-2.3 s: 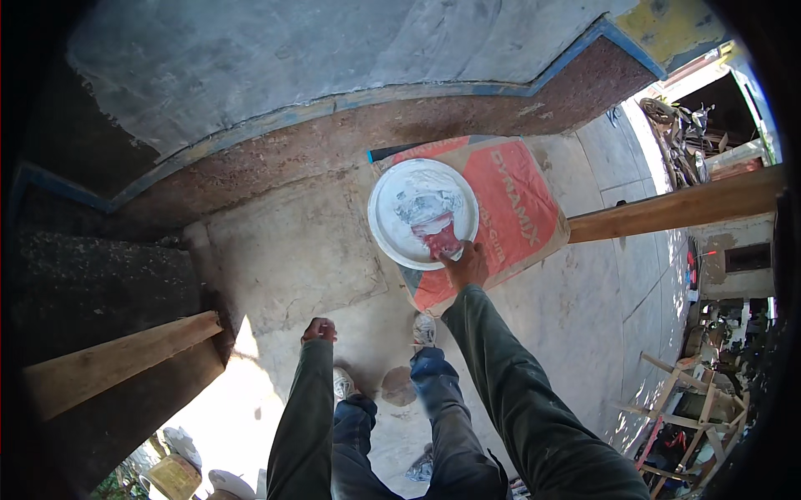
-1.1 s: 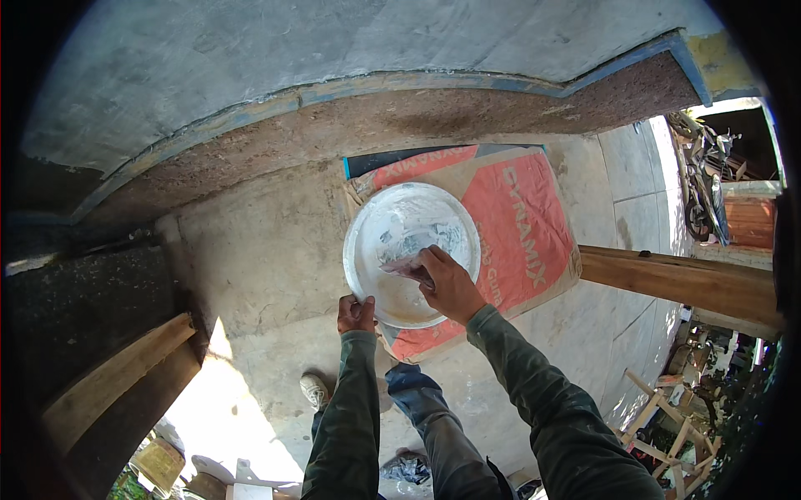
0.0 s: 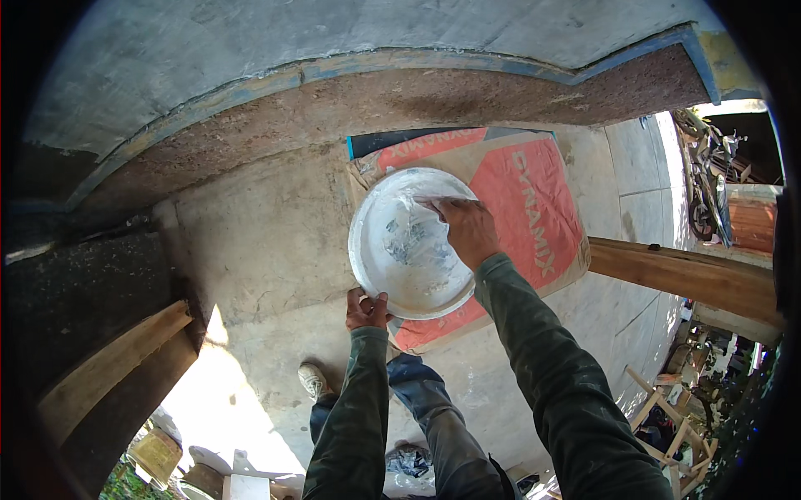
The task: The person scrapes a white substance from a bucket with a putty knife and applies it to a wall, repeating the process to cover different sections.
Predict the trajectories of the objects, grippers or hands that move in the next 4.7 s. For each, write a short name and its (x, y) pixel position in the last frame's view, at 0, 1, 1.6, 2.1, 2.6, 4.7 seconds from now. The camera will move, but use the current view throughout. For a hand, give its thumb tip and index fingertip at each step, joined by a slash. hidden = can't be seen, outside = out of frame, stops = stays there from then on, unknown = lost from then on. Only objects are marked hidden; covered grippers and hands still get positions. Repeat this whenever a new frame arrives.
white round plastic bucket lid: (417, 244) (426, 247) (428, 253) (434, 258) (431, 256) hidden
red plastic putty scraper: (437, 209) (423, 223) (496, 257) (488, 227) (480, 224) hidden
left hand: (382, 295)/(367, 289) (396, 301)/(380, 299) (404, 310)/(388, 310) (421, 324)/(403, 319) (416, 318)/(397, 310) unknown
right hand: (454, 217)/(438, 205) (439, 236)/(423, 223) (501, 252)/(501, 254) (490, 234)/(490, 224) (487, 231)/(484, 220) unknown

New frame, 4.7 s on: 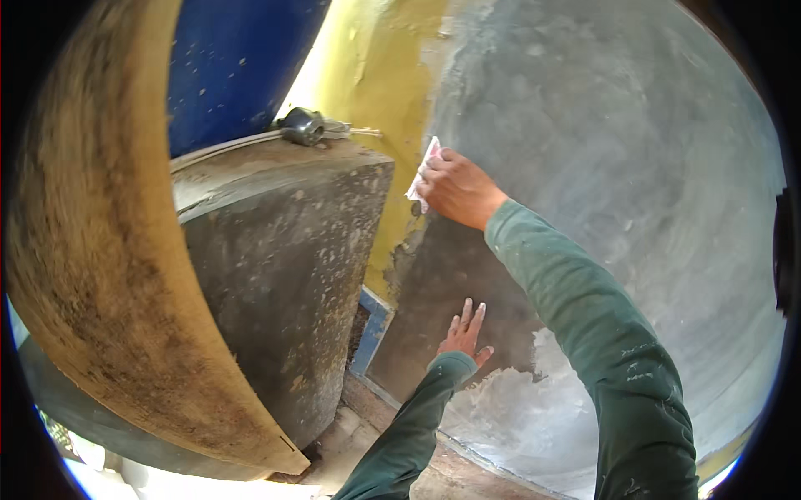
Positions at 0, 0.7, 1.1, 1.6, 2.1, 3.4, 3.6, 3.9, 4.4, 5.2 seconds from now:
red plastic putty scraper: (425, 172) (467, 179) (426, 178) (425, 181) (449, 199) (453, 190) (494, 257) (529, 343) (507, 260) (462, 317)
left hand: (487, 350)/(478, 305) (485, 357)/(479, 309) (484, 356)/(478, 308) (485, 358)/(478, 309) (485, 357)/(479, 309) (421, 458)/(404, 432) (427, 460)/(412, 433) (439, 464)/(425, 437) (437, 344)/(424, 307) (398, 310)/(390, 274)
right hand: (430, 197)/(431, 191) (467, 193)/(467, 189) (415, 199)/(420, 197) (426, 197)/(433, 198) (452, 222)/(457, 216) (451, 203)/(457, 202) (493, 280)/(495, 271) (527, 356)/(527, 348) (495, 282)/(497, 258) (455, 324)/(453, 298)

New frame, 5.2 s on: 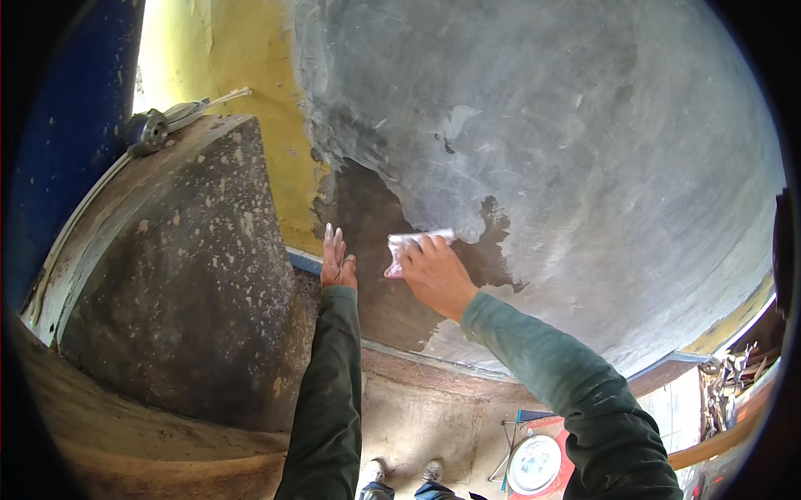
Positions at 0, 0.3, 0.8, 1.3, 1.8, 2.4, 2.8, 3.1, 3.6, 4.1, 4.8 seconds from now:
red plastic putty scraper: (417, 250) (378, 115) (404, 158) (448, 158) (544, 170) (501, 150) (393, 226) (410, 131) (381, 102) (332, 75) (512, 249)
left hand: (350, 260)/(328, 225) (363, 273)/(335, 246) (365, 276)/(336, 253) (375, 280)/(345, 258) (370, 301)/(341, 283) (373, 323)/(343, 306) (374, 328)/(345, 311) (379, 312)/(352, 294) (378, 303)/(347, 282) unknown
right hand: (412, 259)/(400, 232) (359, 152)/(360, 134) (400, 197)/(390, 169) (440, 189)/(434, 152) (523, 197)/(534, 163) (490, 188)/(492, 149) (405, 237)/(391, 204) (412, 164)/(408, 126) (374, 131)/(370, 104) (344, 75)/(353, 79) (517, 259)/(503, 241)

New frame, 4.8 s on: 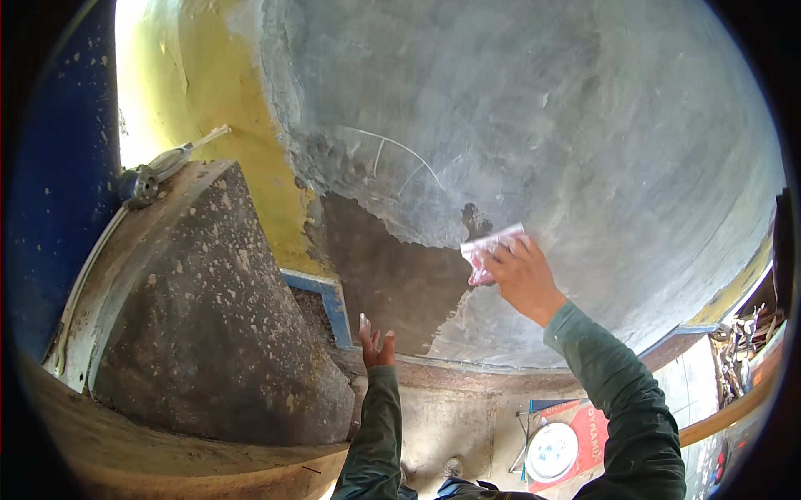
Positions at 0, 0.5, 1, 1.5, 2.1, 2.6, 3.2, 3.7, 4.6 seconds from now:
red plastic putty scraper: (491, 252) (290, 109) (446, 210) (479, 284) (462, 273) (466, 249) (392, 234) (419, 204) (327, 186)
left hand: (389, 333)/(360, 317) (381, 351)/(350, 334) (385, 363)/(355, 346) (373, 386)/(343, 366) (381, 395)/(353, 374) unknown
right hand: (496, 262)/(481, 246) (304, 132)/(310, 131) (452, 233)/(443, 216) (482, 301)/(472, 282) (456, 291)/(462, 267) (456, 271)/(468, 245) (390, 265)/(394, 229) (412, 223)/(431, 196) (326, 210)/(328, 176)

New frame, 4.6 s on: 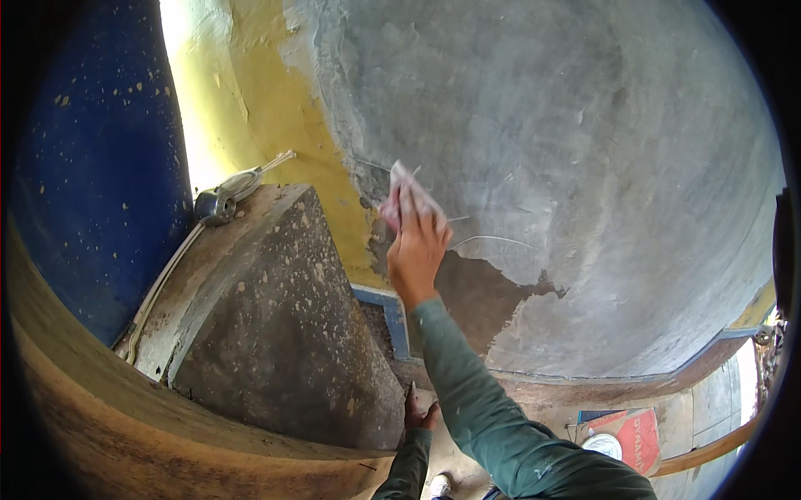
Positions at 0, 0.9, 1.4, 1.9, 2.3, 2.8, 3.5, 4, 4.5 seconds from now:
red plastic putty scraper: (405, 200) (415, 187) (528, 263) (391, 124) (403, 121) (539, 249) (558, 279) (547, 392) (582, 463)
left hand: (442, 402)/(415, 382) (465, 405)/(436, 386) (492, 424)/(464, 408) (470, 426)/(441, 411) (450, 428)/(421, 414) (481, 440)/(455, 426) (464, 443)/(443, 422) (458, 461)/(446, 436) (473, 463)/(474, 440)
right hand: (405, 222)/(406, 191) (416, 210)/(421, 202) (531, 288)/(529, 270) (412, 133)/(392, 141) (417, 124)/(406, 128) (550, 267)/(542, 259) (564, 295)/(555, 276) (550, 395)/(547, 389) (580, 472)/(579, 469)

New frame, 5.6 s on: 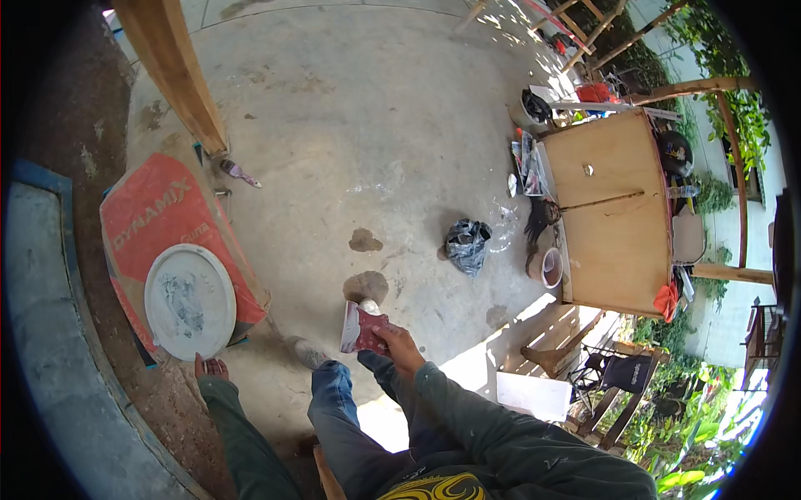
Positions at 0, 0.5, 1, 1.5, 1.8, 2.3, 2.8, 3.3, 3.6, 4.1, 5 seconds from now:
white round plastic bucket lid: (190, 302) (233, 294) (517, 216) (520, 207) (508, 206) (505, 203) stops
red plastic putty scraper: (365, 329) (502, 280) (578, 230) (534, 219) (517, 218) (520, 210) stops
metal putty knife: hidden hidden (541, 184) (541, 184) (541, 184) (542, 187) (535, 204) (514, 196) stops
left hand: (196, 353)/(205, 355) (203, 368)/(201, 363) (449, 249)/(436, 246) (475, 217)/(468, 211) (463, 213)/(457, 208) (460, 204)/(456, 193) (459, 211)/(459, 195) (463, 217)/(461, 197) stops
right hand: (377, 328)/(371, 327) (473, 297)/(462, 296) (552, 254)/(546, 252) (518, 238)/(513, 238) (505, 235)/(508, 240) (522, 190)/(525, 191) (524, 222)/(523, 218) (497, 214)/(500, 209) (496, 211)/(496, 205) stops

